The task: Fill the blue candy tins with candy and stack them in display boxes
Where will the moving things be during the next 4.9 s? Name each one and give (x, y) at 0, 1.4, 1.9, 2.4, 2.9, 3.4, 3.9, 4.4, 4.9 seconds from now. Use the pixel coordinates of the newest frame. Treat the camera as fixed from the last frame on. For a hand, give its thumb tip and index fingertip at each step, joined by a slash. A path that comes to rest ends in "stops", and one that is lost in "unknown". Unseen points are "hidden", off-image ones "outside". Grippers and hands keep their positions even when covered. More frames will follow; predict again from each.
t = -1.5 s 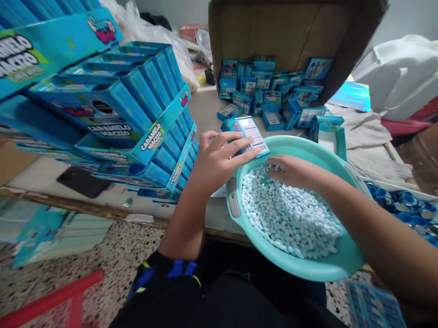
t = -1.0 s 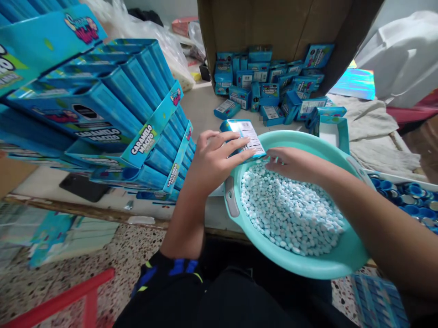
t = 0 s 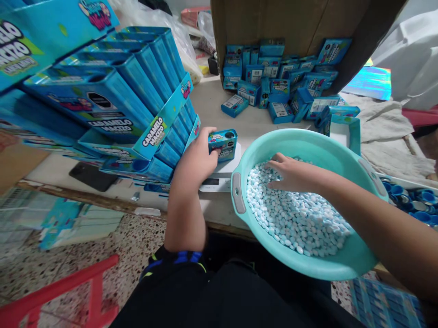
blue candy tin: (222, 146) (220, 147) (247, 142) (237, 130) (251, 134) (254, 128) (256, 138) (230, 128) (225, 143)
left hand: (218, 150)/(218, 129) (223, 150)/(208, 117) (237, 147)/(249, 127) (230, 148)/(250, 134) (248, 154)/(265, 148) (247, 155)/(265, 147) (244, 152)/(263, 140) (230, 139)/(227, 125) (224, 149)/(222, 136)
right hand: (267, 186)/(264, 169) (276, 185)/(278, 185) (276, 184)/(277, 184) (275, 184)/(277, 183) (273, 185)/(276, 184) stops

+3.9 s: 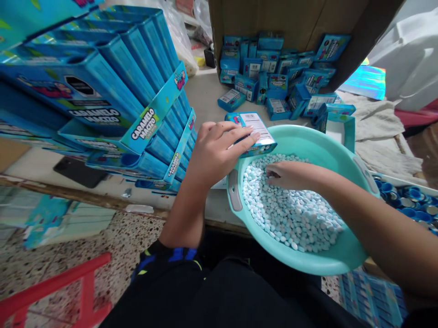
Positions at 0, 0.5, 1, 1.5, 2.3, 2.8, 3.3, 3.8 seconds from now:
blue candy tin: (252, 134) (225, 123) (220, 138) (213, 139) (213, 139) (222, 141) (218, 158) hidden
left hand: (239, 148)/(259, 136) (225, 134)/(222, 119) (219, 145)/(217, 131) (216, 127)/(209, 106) (206, 123)/(199, 107) (235, 138)/(220, 122) (232, 157)/(219, 145) unknown
right hand: (267, 182)/(272, 181) (267, 181)/(272, 182) (266, 182)/(272, 181) (271, 184)/(275, 182) (268, 172)/(271, 173) (261, 180)/(257, 175) (259, 183)/(257, 175) (258, 184)/(256, 177)

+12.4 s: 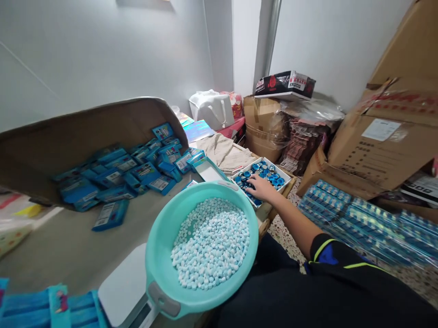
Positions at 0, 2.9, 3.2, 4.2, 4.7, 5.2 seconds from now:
handful of blue caps: hidden hidden (189, 248) (180, 242) (180, 240) (177, 283)

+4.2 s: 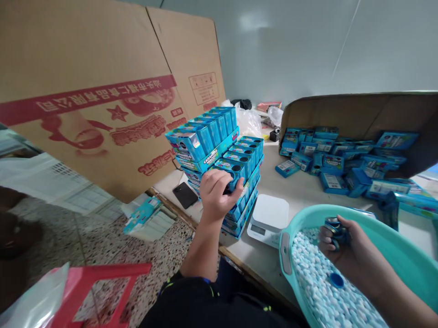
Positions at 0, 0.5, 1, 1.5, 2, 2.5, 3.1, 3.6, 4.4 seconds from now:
handful of blue caps: (337, 231) (345, 233) (342, 262) (330, 250) (342, 247) (331, 239) (335, 255) (344, 264) (351, 267)
round blue cap: hidden hidden hidden (294, 224) (235, 173) (235, 176) hidden hidden hidden
round blue cap: hidden hidden hidden hidden hidden hidden (322, 242) (249, 166) hidden
left hand: (240, 180)/(235, 181) (239, 178)/(233, 181) (328, 254)/(333, 230) (307, 241)/(298, 232) (248, 173)/(242, 167) (245, 172)/(240, 170) (326, 254)/(331, 244) (270, 181)/(266, 180) (255, 165)/(247, 163)
right hand: (332, 218)/(335, 227) (339, 218)/(343, 228) (331, 237)/(332, 254) (325, 233)/(324, 247) (337, 227)/(338, 245) (325, 221)/(325, 236) (325, 234)/(320, 243) (330, 239)/(327, 254) (338, 240)/(326, 251)

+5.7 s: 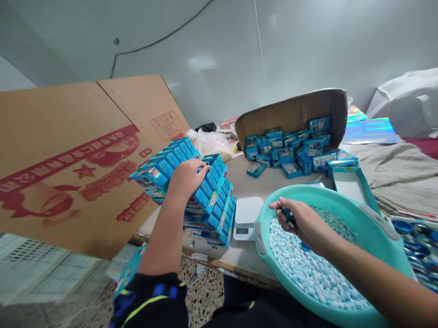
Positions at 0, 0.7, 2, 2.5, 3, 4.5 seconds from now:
left hand: (209, 167)/(209, 170) (213, 176)/(214, 171) unknown
right hand: (274, 200)/(271, 208) (274, 209)/(272, 221) unknown

